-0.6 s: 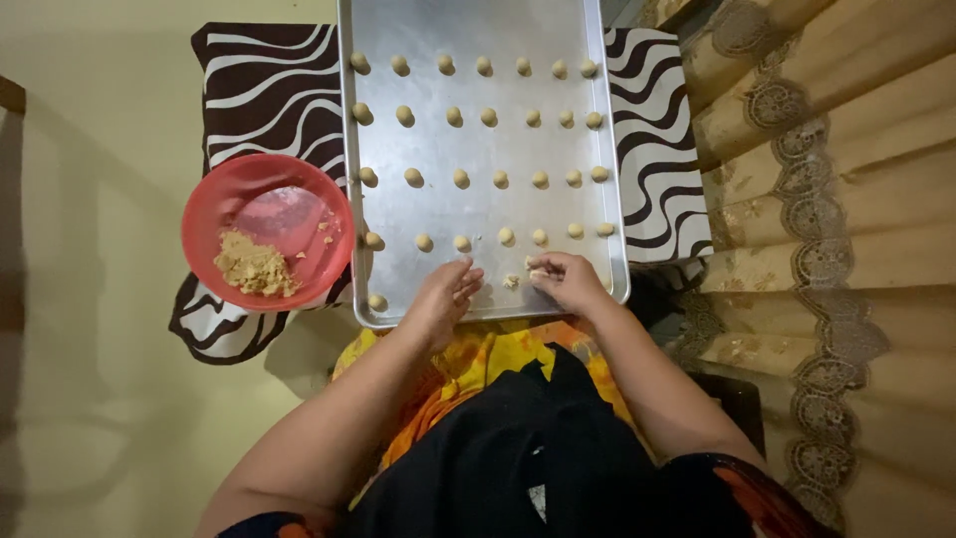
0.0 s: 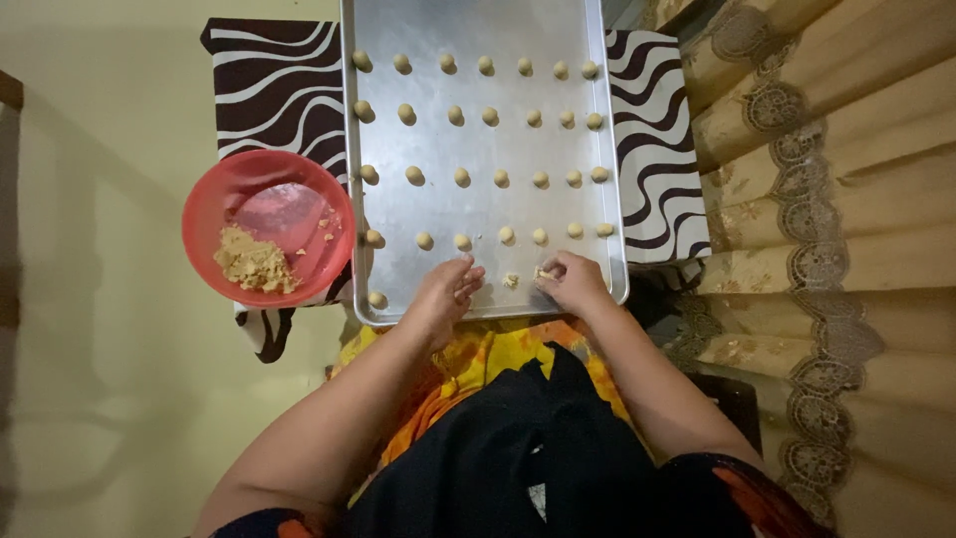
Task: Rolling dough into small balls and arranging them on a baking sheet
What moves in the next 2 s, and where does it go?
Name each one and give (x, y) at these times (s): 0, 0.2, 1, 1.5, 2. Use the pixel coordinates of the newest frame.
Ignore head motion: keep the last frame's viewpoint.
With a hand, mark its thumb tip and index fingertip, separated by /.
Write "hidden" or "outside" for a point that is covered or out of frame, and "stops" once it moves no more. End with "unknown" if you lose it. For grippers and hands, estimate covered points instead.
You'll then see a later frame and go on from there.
small piece of dough: (542, 275) (526, 278) (444, 298) hidden hidden
left hand: (465, 255)/(463, 259) (464, 257)/(465, 260) (416, 239)/(471, 245) (379, 234)/(433, 239) (398, 241)/(474, 249)
right hand: (538, 286)/(546, 270) (522, 285)/(523, 272) (441, 301)/(438, 295) (413, 366)/(405, 259) (420, 276)/(469, 206)

